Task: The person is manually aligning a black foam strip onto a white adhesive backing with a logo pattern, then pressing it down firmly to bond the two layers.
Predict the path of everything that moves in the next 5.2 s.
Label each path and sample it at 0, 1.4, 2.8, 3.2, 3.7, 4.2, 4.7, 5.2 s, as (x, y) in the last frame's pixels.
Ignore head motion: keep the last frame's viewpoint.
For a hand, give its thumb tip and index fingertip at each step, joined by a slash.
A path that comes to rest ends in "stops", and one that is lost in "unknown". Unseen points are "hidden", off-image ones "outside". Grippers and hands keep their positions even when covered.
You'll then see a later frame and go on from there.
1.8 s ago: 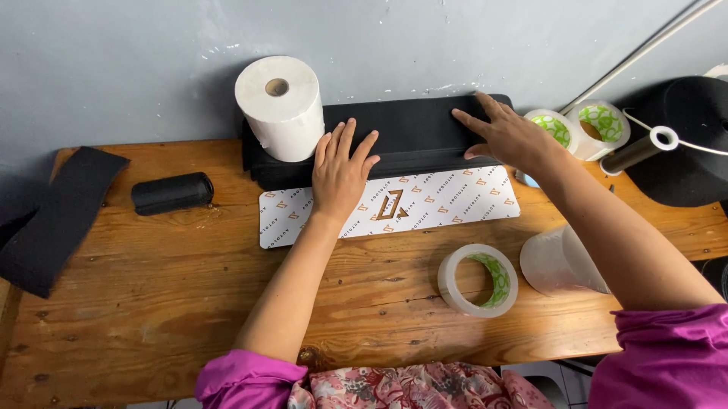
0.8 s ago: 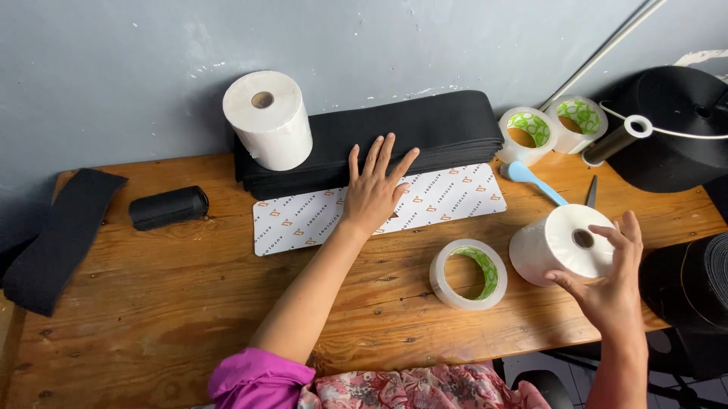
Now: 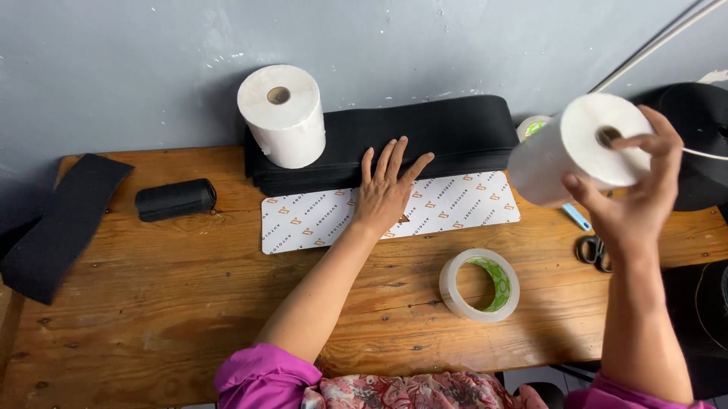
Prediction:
white plastic film roll: (580, 150) (499, 103) stops
clear tape roll with green core: (479, 285) (475, 287) (392, 125) stops
left hand: (408, 182)/(429, 154) (408, 194)/(438, 177) (385, 266)/(393, 266) (384, 267)/(394, 266) (377, 252)/(391, 249) (326, 216)/(336, 209) (239, 152)/(241, 150) (258, 152)/(250, 159)
right hand: (567, 174)/(622, 148) (485, 335)/(481, 288) (384, 163)/(406, 123) (366, 183)/(361, 153) (387, 220)/(373, 199) (429, 218)/(424, 215) (491, 173)/(487, 168) (492, 173)/(487, 168)

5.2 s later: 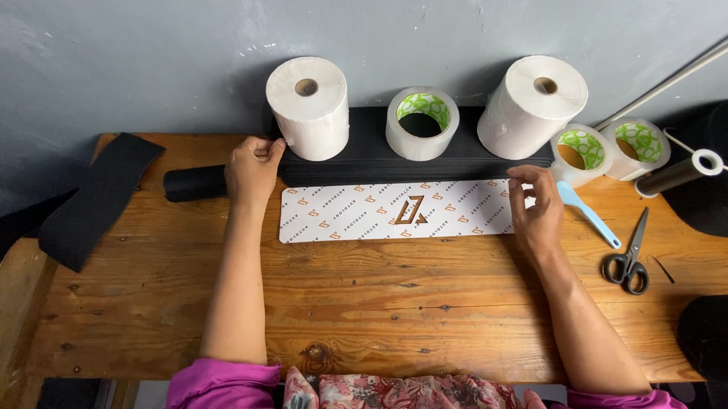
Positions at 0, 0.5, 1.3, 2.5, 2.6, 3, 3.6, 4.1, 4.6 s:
right hand: (517, 180)/(512, 174) (518, 179)/(512, 173) (545, 167)/(546, 160) (563, 162)/(560, 149) (557, 160)/(557, 148) (550, 157)/(561, 147) (555, 157)/(564, 146) (549, 156)/(562, 141) (557, 161)/(565, 140)

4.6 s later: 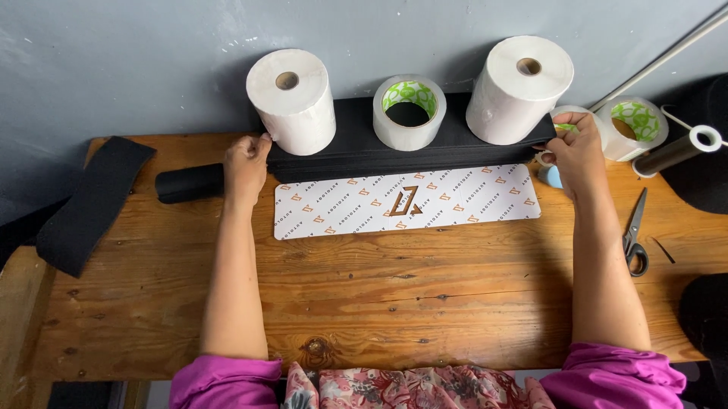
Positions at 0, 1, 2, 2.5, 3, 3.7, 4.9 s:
rolled black strip: (191, 183) (191, 183) (191, 183) (191, 183) (191, 183) (187, 171) (378, 232)
left hand: (268, 136)/(267, 155) (266, 138)/(267, 149) (284, 157)/(260, 143) (287, 162)/(262, 144) (282, 163)/(249, 134) (210, 174)/(168, 158) (392, 261)/(372, 213)
right hand: (552, 145)/(559, 123) (559, 148)/(549, 129) (520, 142)/(543, 133) (505, 160)/(534, 137) (518, 158)/(536, 159) (409, 241)/(411, 233) (384, 260)/(393, 208)

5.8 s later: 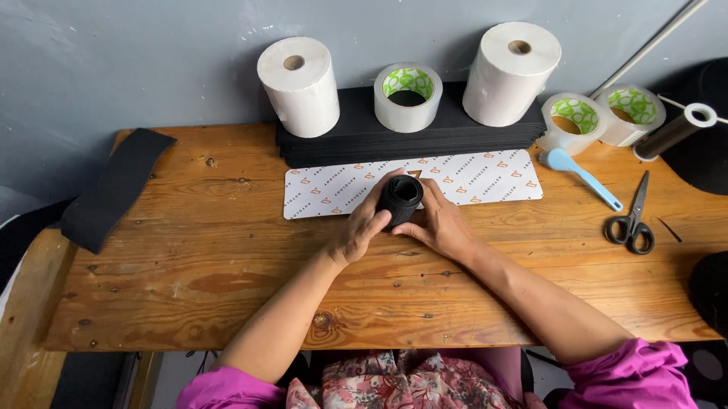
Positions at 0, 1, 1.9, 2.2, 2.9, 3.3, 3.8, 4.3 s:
rolled black strip: (399, 200) (393, 208) (401, 188) (399, 192) (417, 193) (426, 187) (422, 191) (431, 217)
left hand: (392, 210)/(401, 169) (397, 212)/(379, 170) (370, 207)/(358, 170) (385, 204)/(352, 178) (399, 234)/(374, 194) (402, 241)/(393, 209) (399, 223)/(383, 199) (400, 223)/(387, 222)
right hand: (397, 229)/(407, 184) (396, 236)/(409, 179) (454, 191)/(443, 143) (448, 188)/(432, 143) (475, 187)/(478, 156) (496, 170)/(487, 139) (474, 185)/(469, 162) (464, 184)/(459, 172)

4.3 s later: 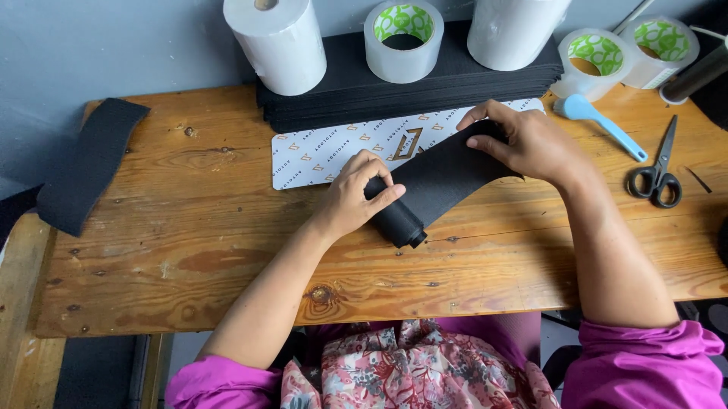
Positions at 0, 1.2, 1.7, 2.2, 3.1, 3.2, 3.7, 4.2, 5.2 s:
rolled black strip: (435, 182) (430, 184) (417, 187) (407, 197) (412, 209) (411, 210) (411, 208) (404, 165) (391, 141)
white logo-patterned backing sheet: (405, 141) (405, 141) (405, 141) (405, 141) (415, 151) (413, 156) (409, 161) (398, 146) (418, 118)
left hand: (400, 190)/(386, 189) (365, 242)/(357, 227) (325, 202)/(328, 190) (364, 209)/(353, 178) (366, 195)/(357, 189) (365, 196)/(355, 192) (366, 194)/(353, 189) (364, 179)/(346, 159) (287, 160)/(260, 101)
right hand: (472, 142)/(465, 129) (499, 133)/(494, 123) (487, 139)/(486, 125) (464, 153)/(466, 128) (456, 178)/(465, 124) (459, 184)/(467, 134) (458, 179)/(464, 130) (473, 130)/(481, 124) (502, 100)/(509, 99)

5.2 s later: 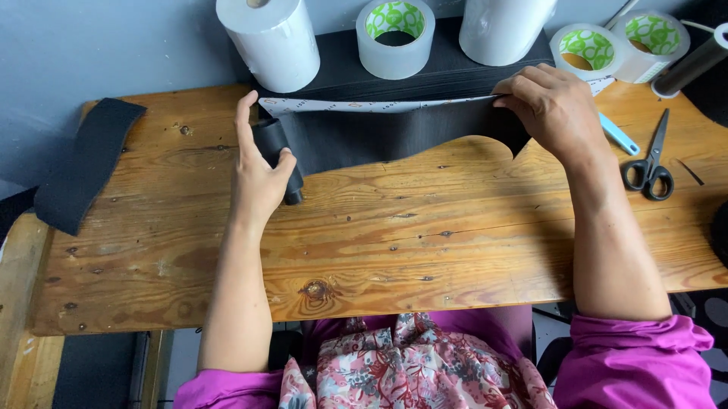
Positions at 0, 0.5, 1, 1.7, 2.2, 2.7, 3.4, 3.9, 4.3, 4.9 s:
rolled black strip: (384, 135) (377, 125) (378, 126) (378, 126) (379, 125) (373, 124) (374, 123) (376, 127) (377, 121) (375, 120)
white logo-patterned backing sheet: (404, 106) (412, 103) (407, 106) (404, 106) (402, 107) (400, 102) (394, 88) (392, 95) (388, 94) (387, 89)
left hand: (282, 155)/(254, 96) (282, 140)/(247, 116) (265, 152)/(247, 123) (251, 151)/(259, 111) (270, 135)/(251, 135) (256, 135)/(240, 132) (246, 136)/(234, 132) (245, 139)/(230, 137) (240, 135)/(224, 132) (238, 135)/(225, 130)
right hand: (494, 93)/(501, 92) (498, 93)/(504, 92) (506, 90)/(510, 88) (499, 97)/(503, 93) (501, 108)/(502, 92) (513, 106)/(531, 81) (523, 96)/(531, 77) (537, 88)/(545, 80) (534, 92)/(530, 83) (528, 98)/(527, 79)

